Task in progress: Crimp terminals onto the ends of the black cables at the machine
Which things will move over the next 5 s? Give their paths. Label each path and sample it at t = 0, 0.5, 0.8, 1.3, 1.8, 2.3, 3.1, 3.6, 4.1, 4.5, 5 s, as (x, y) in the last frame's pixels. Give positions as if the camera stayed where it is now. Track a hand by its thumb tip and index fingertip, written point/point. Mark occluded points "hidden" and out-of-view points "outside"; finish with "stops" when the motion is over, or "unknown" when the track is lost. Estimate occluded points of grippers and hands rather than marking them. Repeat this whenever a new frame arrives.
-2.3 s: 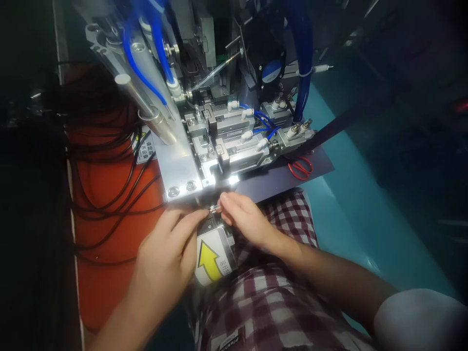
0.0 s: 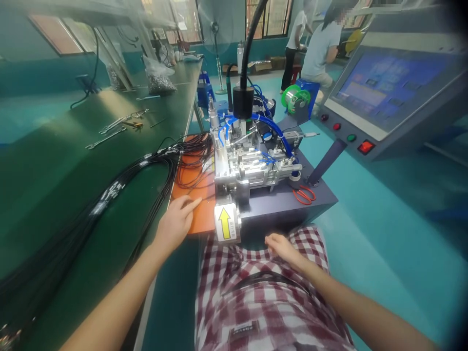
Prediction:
black cable: (202, 200) (205, 188) (202, 190) (194, 189) stops
black cable: hidden hidden hidden hidden (146, 216) (217, 204) (195, 191) stops
left hand: (189, 206)/(200, 198) (201, 198)/(199, 189) (196, 199)/(196, 190) (139, 234)/(139, 238) (152, 211)/(157, 212) (215, 208)/(220, 201) (231, 197)/(233, 202) (230, 194)/(230, 199) stops
right hand: (261, 235)/(265, 244) (262, 245)/(272, 255) (258, 242)/(267, 253) (267, 232)/(275, 243) (261, 220)/(268, 231) (232, 206)/(233, 207) (235, 192)/(238, 198) (236, 194)/(231, 192) (235, 201)/(230, 199) (230, 197)/(231, 198) (229, 199)/(230, 203)

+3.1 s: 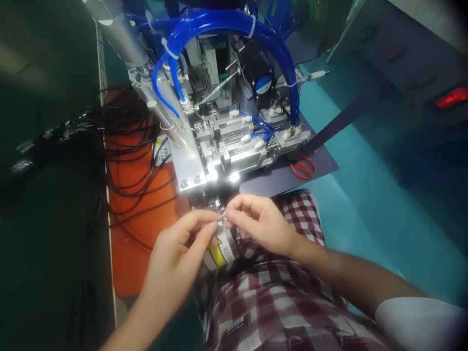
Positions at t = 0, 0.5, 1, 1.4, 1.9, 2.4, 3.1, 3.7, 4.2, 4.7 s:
left hand: (218, 225)/(221, 223) (214, 221)/(214, 212) (211, 219)/(212, 213) (210, 224)/(210, 216) (211, 221)/(210, 219) (208, 219)/(208, 230) (216, 228)/(213, 238) (208, 221)/(208, 235) stops
right hand: (223, 213)/(229, 219) (225, 218)/(216, 218) (226, 224)/(216, 225) (215, 221)/(217, 222) (215, 226)/(218, 234) (213, 227)/(217, 226) (215, 227)/(221, 227) (205, 227)/(216, 226) (208, 225)/(214, 224) (199, 227)/(216, 224)

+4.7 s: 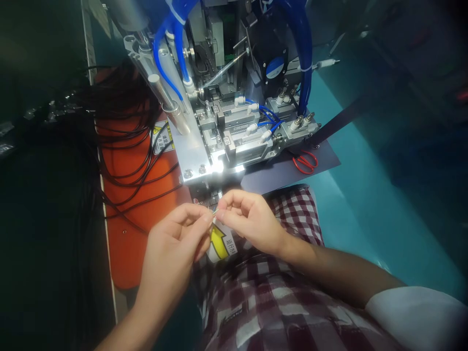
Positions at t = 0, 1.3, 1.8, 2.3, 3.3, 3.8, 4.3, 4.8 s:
left hand: (212, 213)/(209, 226) (213, 211)/(210, 226) (220, 213)/(214, 212) (206, 208)/(218, 200) stops
right hand: (204, 219)/(221, 216) (216, 209)/(226, 215) (223, 203)/(232, 211) (223, 190)/(231, 199) (225, 192)/(229, 202) (224, 192)/(229, 201) stops

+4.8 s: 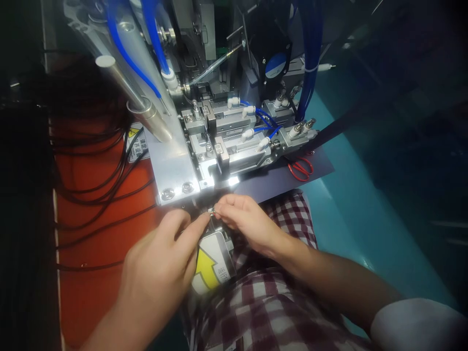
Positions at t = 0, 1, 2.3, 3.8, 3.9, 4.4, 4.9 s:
right hand: (212, 209)/(221, 219) (213, 207)/(219, 210) (217, 212)/(221, 217) (216, 203)/(219, 214) (218, 201)/(219, 213) (213, 207)/(218, 214) (209, 207)/(218, 213)

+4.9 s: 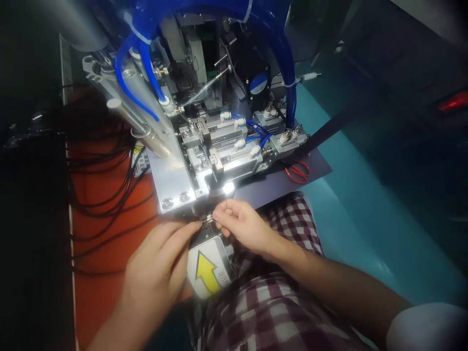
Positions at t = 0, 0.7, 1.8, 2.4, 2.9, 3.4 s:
black cable: (108, 273) (98, 275) (145, 260) (145, 259) (145, 257) (141, 251)
left hand: (185, 240)/(199, 227) (176, 242)/(190, 233) (132, 297)/(138, 261) (132, 290)/(135, 264) (131, 292)/(137, 264) (130, 287)/(137, 246)
right hand: (207, 214)/(217, 218) (207, 214)/(217, 220) (211, 220)/(217, 215) (214, 208)/(221, 222) (250, 210)/(257, 225) (262, 239)/(270, 245)

